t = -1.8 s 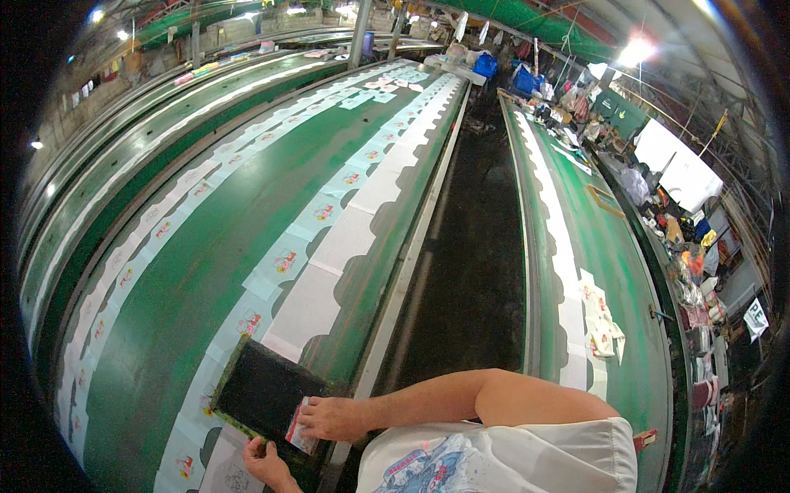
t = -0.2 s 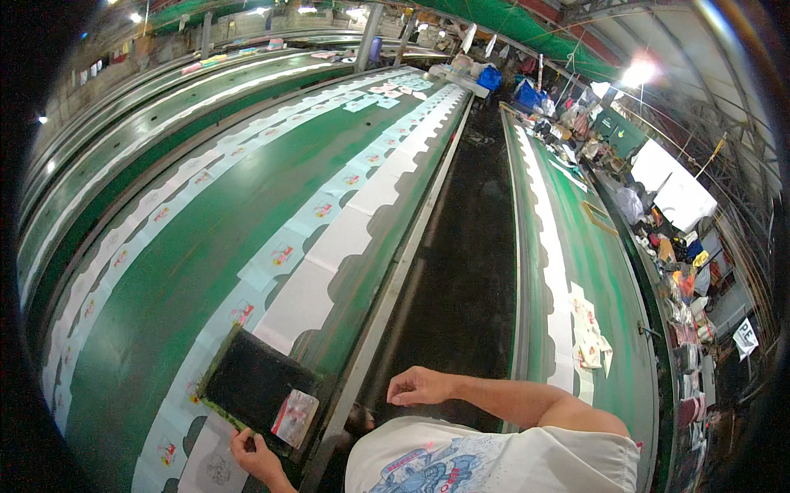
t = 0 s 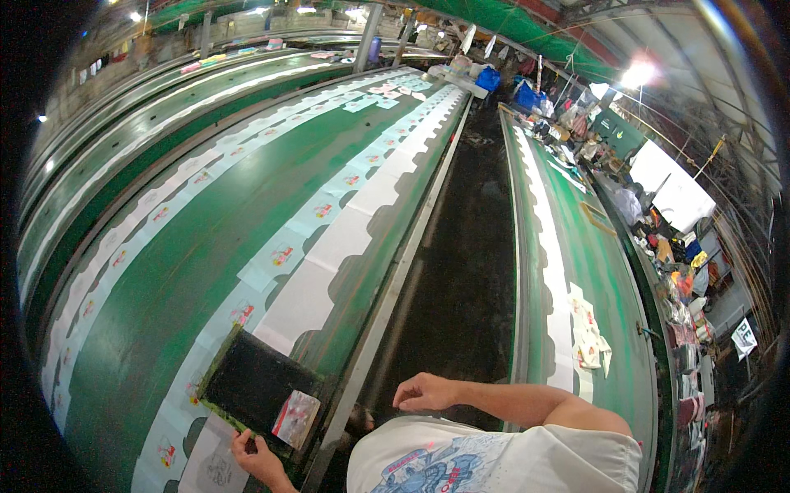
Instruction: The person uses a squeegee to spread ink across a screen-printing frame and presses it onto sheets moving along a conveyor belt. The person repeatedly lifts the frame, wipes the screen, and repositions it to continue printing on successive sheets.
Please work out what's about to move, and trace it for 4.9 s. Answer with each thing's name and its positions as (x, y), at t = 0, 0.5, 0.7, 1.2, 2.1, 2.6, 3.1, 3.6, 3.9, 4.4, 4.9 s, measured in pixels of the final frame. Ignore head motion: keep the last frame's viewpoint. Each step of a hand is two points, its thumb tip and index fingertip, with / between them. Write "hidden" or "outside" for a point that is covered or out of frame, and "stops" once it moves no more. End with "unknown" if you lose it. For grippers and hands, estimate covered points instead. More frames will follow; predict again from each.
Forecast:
left hand: (260, 439)/(248, 432) (237, 429)/(220, 426) (246, 413)/(229, 411) (404, 281)/(389, 268) (558, 246)/(515, 244) (543, 255)/(515, 245) (407, 105)/(382, 99) (479, 210)/(470, 182) (350, 293)/(331, 266) (211, 487)/(205, 484) (270, 423)/(257, 418)
right hand: (400, 408)/(396, 407) (388, 403)/(394, 405) (413, 379)/(427, 382) (471, 258)/(462, 259) (557, 202)/(523, 184) (552, 204)/(520, 188) (553, 206)/(524, 191) (514, 223)/(487, 217) (473, 252)/(450, 245) (372, 363)/(365, 359) (332, 404)/(303, 406)

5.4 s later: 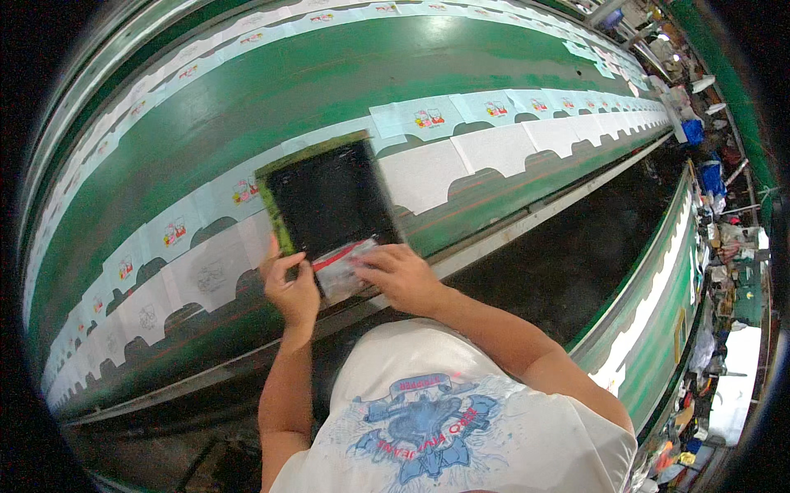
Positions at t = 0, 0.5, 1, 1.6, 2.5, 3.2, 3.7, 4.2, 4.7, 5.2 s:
green-edged screen-printing frame with black mesh: (331, 216) (411, 191) (411, 192) (412, 196) (479, 163) (489, 165) (480, 172) (476, 163) (480, 162) (483, 161)
small squeegee with red stripe: (346, 269) (435, 223) (431, 201) (405, 165) (510, 194) (525, 188) (475, 133) (505, 191) (513, 190) (571, 170)
left hand: (305, 261)/(302, 255) (385, 228)/(385, 225) (382, 221)/(378, 210) (381, 231)/(385, 226) (465, 198)/(470, 191) (477, 196)/(480, 194) (466, 196)/(468, 195) (461, 188)/(456, 182) (464, 182)/(454, 174) (469, 178)/(458, 172)
right hand: (381, 282)/(358, 267) (462, 235)/(445, 220) (452, 196)/(432, 194) (428, 169)/(403, 165) (526, 207)/(514, 194) (537, 199)/(525, 187) (487, 145)/(476, 139) (511, 203)/(502, 191) (517, 217)/(510, 196) (581, 177)/(571, 159)

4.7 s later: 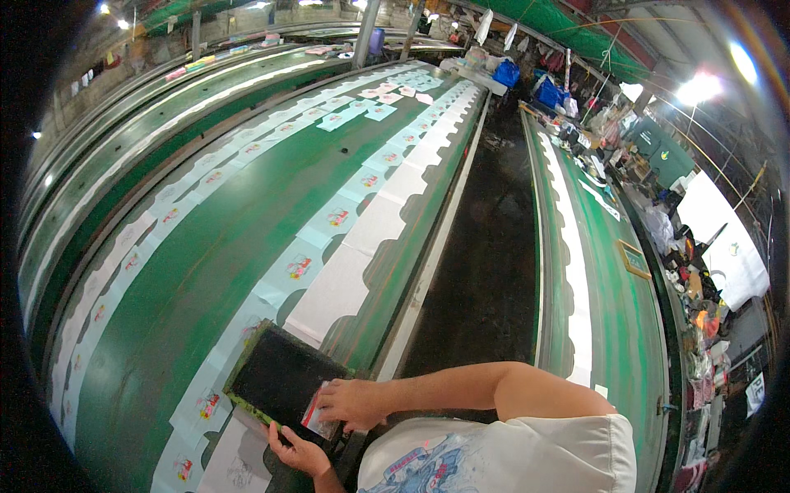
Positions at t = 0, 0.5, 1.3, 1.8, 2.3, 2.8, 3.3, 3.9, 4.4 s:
green-edged screen-printing frame with black mesh: (288, 383) (289, 383) (288, 381) (287, 376) (337, 300) (342, 299) (345, 297) (331, 304) (336, 294)
small squeegee with red stripe: (322, 412) (328, 412) (321, 408) (325, 404) (370, 317) (369, 309) (314, 278) (365, 324) (368, 318)
left hand: (281, 429)/(272, 422) (282, 424)/(272, 419) (296, 425)/(275, 417) (297, 425)/(289, 418) (340, 345)/(336, 338) (342, 338)/(339, 333) (338, 337)/(336, 332) (329, 349)/(331, 348) (339, 343)/(323, 333)
right hand: (348, 428)/(325, 419) (349, 402)/(328, 382) (352, 420)/(327, 412) (361, 405)/(337, 404) (395, 312)/(378, 311) (387, 300)/(370, 304) (334, 267)/(315, 274) (387, 322)/(368, 321) (395, 321)/(375, 319)

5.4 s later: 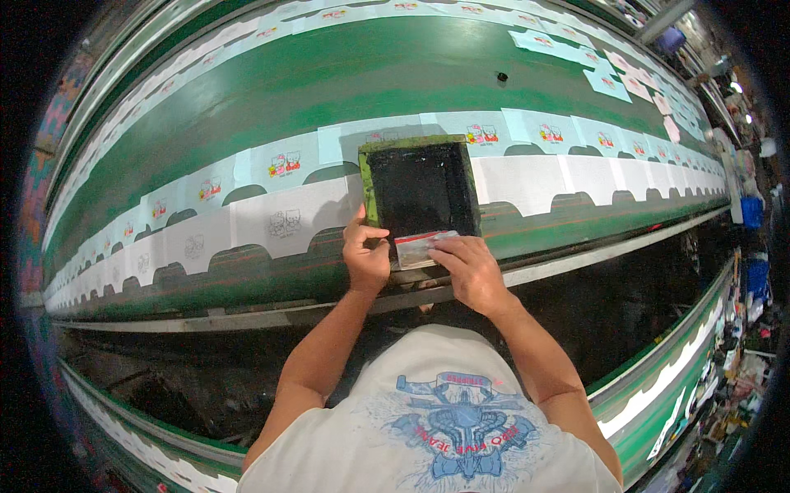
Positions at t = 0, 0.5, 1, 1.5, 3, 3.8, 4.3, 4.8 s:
green-edged screen-printing frame with black mesh: (420, 203) (422, 202) (424, 210) (423, 203) (524, 190) (529, 189) (589, 182) (589, 187)
small squeegee with red stripe: (425, 249) (429, 236) (412, 169) (421, 253) (538, 213) (536, 234) (598, 223) (609, 220)
left hand: (383, 240)/(384, 233) (383, 238)/(384, 235) (384, 245)/(386, 242) (385, 241)/(385, 239) (492, 218)/(493, 213) (494, 222)/(495, 211) (560, 212)/(568, 205) (568, 211)/(570, 206)
right hand: (449, 273)/(433, 251) (452, 235)/(435, 226) (440, 178)/(416, 164) (438, 274)/(422, 251) (558, 212)/(542, 207) (550, 245)/(540, 233) (611, 234)/(607, 220) (618, 228)/(613, 218)

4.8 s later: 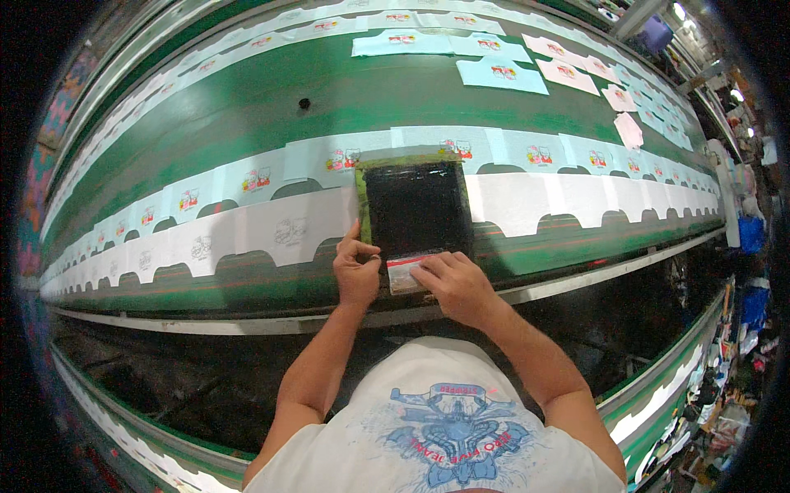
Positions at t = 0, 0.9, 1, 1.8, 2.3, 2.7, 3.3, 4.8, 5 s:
green-edged screen-printing frame with black mesh: (416, 223) (414, 227) (411, 222) (514, 213) (511, 212) (513, 217) (514, 209) (582, 211) (581, 214)
small squeegee with red stripe: (413, 274) (407, 275) (404, 275) (527, 256) (522, 255) (511, 173) (515, 257) (583, 189) (581, 179)
left hand: (374, 256)/(374, 250) (374, 257)/(375, 250) (370, 259)/(371, 249) (478, 245)/(480, 240) (476, 247)/(479, 243) (480, 248)/(483, 247) (472, 248)/(475, 247) (556, 234)/(558, 234) (555, 237)/(559, 237)
right hand: (435, 284)/(420, 271) (427, 285)/(412, 271) (424, 290)/(411, 275) (551, 271)/(541, 258) (543, 261)/(530, 251) (536, 180)/(516, 168) (529, 278)/(521, 259) (600, 192)/(585, 188) (596, 186)/(582, 174)

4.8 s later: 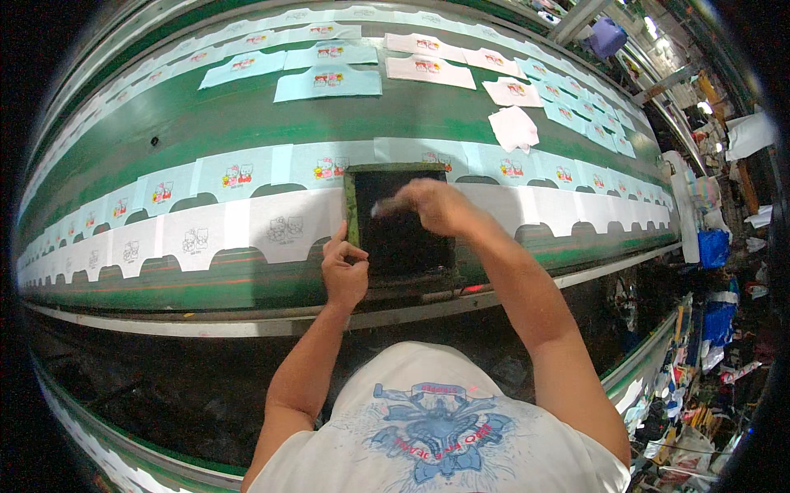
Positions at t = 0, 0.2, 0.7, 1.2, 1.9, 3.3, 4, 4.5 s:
green-edged screen-printing frame with black mesh: (400, 232) (398, 236) (399, 226) (473, 218) (487, 221) (503, 218) (546, 221) (551, 223)
small squeegee with red stripe: (394, 205) (393, 192) (392, 277) (473, 268) (499, 262) (505, 263) (570, 253) (563, 224)
left hand: (360, 260)/(359, 261) (358, 264)/(359, 265) (355, 260)/(356, 258) (431, 248)/(437, 247) (450, 249)/(453, 248) (459, 247)/(463, 247) (522, 244)/(527, 244) (526, 238)/(531, 234)
right hand: (421, 206)/(399, 203) (417, 198)/(394, 186) (412, 293)/(399, 274) (511, 265)/(516, 244) (511, 274)/(504, 259) (536, 261)/(544, 238) (577, 270)/(579, 251) (574, 226)/(567, 221)

